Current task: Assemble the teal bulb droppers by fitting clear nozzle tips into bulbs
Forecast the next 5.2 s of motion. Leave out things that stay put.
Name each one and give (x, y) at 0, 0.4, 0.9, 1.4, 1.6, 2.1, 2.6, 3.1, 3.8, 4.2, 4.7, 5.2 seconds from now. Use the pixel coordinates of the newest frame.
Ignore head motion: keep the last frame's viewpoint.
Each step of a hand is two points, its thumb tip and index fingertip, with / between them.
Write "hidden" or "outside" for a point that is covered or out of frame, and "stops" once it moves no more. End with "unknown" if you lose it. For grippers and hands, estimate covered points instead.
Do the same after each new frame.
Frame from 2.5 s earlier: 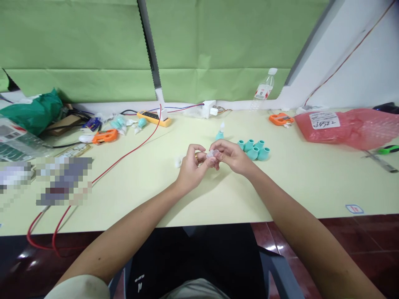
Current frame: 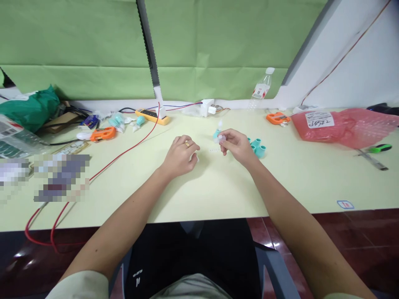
clear plastic nozzle body: (221, 139) (219, 145) (216, 146) (213, 151) (213, 151) (210, 154) (211, 155) (214, 153) (226, 139) (228, 140) (220, 144) hidden
small white nozzle tip: hidden hidden (202, 147) (206, 150) (206, 151) (205, 154) (208, 156) (209, 152) (227, 132) (226, 131) (218, 141) (201, 134)
left hand: (194, 154)/(200, 152) (196, 158)/(201, 161) (199, 148)/(200, 148) (201, 151)/(205, 150) (202, 151)/(206, 152) (208, 154)/(205, 154) (209, 158)/(206, 161) (208, 153)/(208, 150) (214, 169)/(216, 172) (214, 168)/(214, 172) (218, 134)/(213, 139) (203, 133)/(199, 135)
right hand: (218, 141)/(220, 139) (215, 147)/(220, 143) (213, 150)/(215, 147) (208, 155)/(207, 152) (208, 156)/(205, 152) (209, 153)/(213, 153) (209, 153)/(214, 155) (211, 148)/(215, 153) (227, 136)/(223, 132) (228, 136)/(222, 132) (223, 142)/(216, 141) (223, 146)/(218, 144)

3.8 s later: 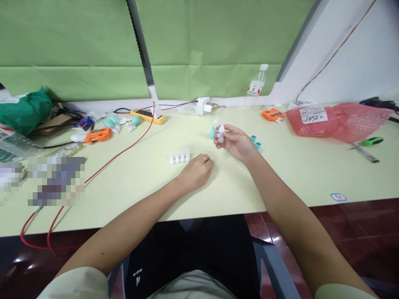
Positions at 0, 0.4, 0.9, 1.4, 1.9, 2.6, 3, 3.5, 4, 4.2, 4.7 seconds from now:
clear plastic nozzle body: (221, 137) (223, 138) (215, 142) hidden hidden (219, 146) (219, 146) (220, 146) (218, 146) stops
small white nozzle tip: (222, 130) (221, 129) (213, 139) (196, 132) (193, 140) (200, 147) stops
left hand: (210, 167)/(213, 170) (210, 166)/(211, 170) (213, 132)/(208, 137) (198, 132)/(194, 134) (193, 139)/(190, 141) (199, 146)/(200, 147) stops
right hand: (222, 133)/(218, 130) (223, 133)/(217, 130) (217, 140)/(211, 139) (219, 144)/(214, 142) (217, 146)/(214, 148) (202, 147)/(204, 149) (202, 148)/(206, 150) (204, 147)/(206, 150) (203, 149)/(208, 151) (202, 149)/(208, 152) (202, 150)/(206, 147)

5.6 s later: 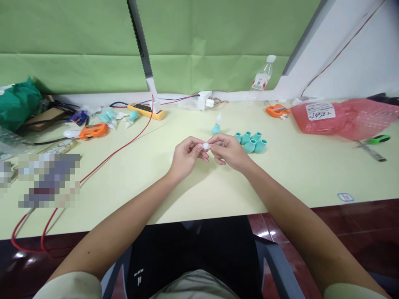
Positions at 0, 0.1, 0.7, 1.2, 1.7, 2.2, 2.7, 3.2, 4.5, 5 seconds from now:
clear plastic nozzle body: (219, 144) (217, 143) (215, 142) (213, 145) (211, 147) (208, 146) (210, 144) (212, 145) (217, 153) (219, 153)
right hand: (207, 146)/(208, 146) (209, 147)/(209, 144) (211, 147)/(209, 138) (208, 149)/(210, 146) (207, 151)/(209, 149) (207, 145)/(207, 150) (213, 136)/(213, 156) (230, 122)/(222, 142) (236, 138)/(235, 135) (236, 130)/(239, 125)

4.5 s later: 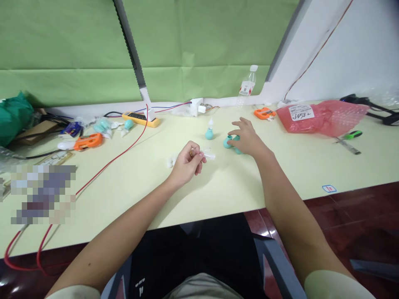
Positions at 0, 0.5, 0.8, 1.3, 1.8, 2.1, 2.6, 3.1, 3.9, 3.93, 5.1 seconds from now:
clear plastic nozzle body: (211, 156) (212, 156) (207, 150) (205, 149) (206, 151) (207, 153) (206, 152) (206, 156) (206, 154) (206, 154) (202, 152)
teal rubber bulb: (228, 144) (227, 134) (223, 144) (217, 147) (218, 149) (219, 151) (218, 153) (217, 154) (216, 154) stops
left hand: (204, 153)/(198, 155) (205, 153)/(198, 152) (202, 149)/(198, 147) (202, 149)/(196, 151) (204, 153)/(198, 155) (204, 155)/(200, 158) (203, 153)/(198, 156) (206, 155)/(201, 160) (203, 158)/(201, 160) (203, 158)/(201, 160) (200, 150)/(198, 152)
right hand: (228, 141)/(228, 138) (227, 134)/(229, 129) (217, 146)/(217, 142) (207, 154)/(213, 151) (210, 157)/(216, 152) (211, 158)/(216, 154) (214, 150)/(215, 155) (209, 163)/(212, 156) (211, 154)/(212, 157) (211, 154)/(212, 157) (207, 145)/(209, 155)

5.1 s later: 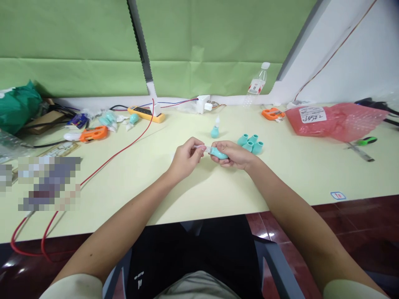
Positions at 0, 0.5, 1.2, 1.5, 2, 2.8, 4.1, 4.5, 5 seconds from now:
clear plastic nozzle body: (208, 149) (201, 119) (207, 124) stops
small white nozzle tip: (203, 149) hidden hidden hidden (208, 121) stops
teal rubber bulb: (219, 153) (202, 129) (207, 132) stops
clear plastic nozzle body: hidden hidden hidden hidden hidden (194, 155) (199, 149) (200, 146) (205, 146)
left hand: (206, 147)/(204, 149) (205, 115)/(201, 119) (213, 120)/(208, 124) (212, 121)/(209, 124) (201, 124)/(200, 126) (196, 158)/(198, 155) (198, 155)/(202, 152) (200, 155)/(205, 148) (205, 160)/(212, 146)
right hand: (214, 143)/(214, 154) (248, 115)/(238, 129) (241, 121)/(234, 134) (240, 122)/(233, 135) (234, 125)/(230, 136) (218, 143)/(217, 146) (215, 149)/(215, 151) (216, 149)/(216, 149) (210, 146)/(207, 145)

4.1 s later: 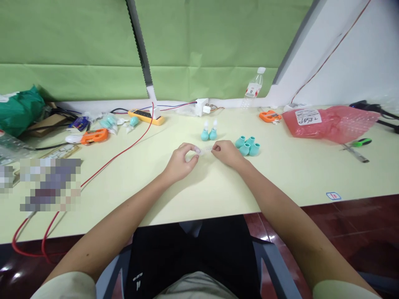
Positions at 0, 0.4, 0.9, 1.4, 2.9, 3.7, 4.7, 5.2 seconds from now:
clear plastic nozzle body: (197, 151) (198, 148) (203, 148) (203, 148) (206, 149) (205, 151) (201, 151) (201, 152)
left hand: (196, 157)/(200, 154) (198, 157)/(203, 150) (203, 162)/(209, 148) (203, 162)/(210, 149) (202, 165)/(212, 150) (205, 156)/(209, 153) (201, 149)/(204, 155) (202, 154)/(204, 156)
right hand: (214, 151)/(213, 153) (214, 151)/(214, 151) (207, 149)/(205, 148) (206, 149)/(204, 148) (204, 151)/(204, 150) (203, 153)/(204, 153) (201, 155)/(200, 152) (202, 156)/(200, 152)

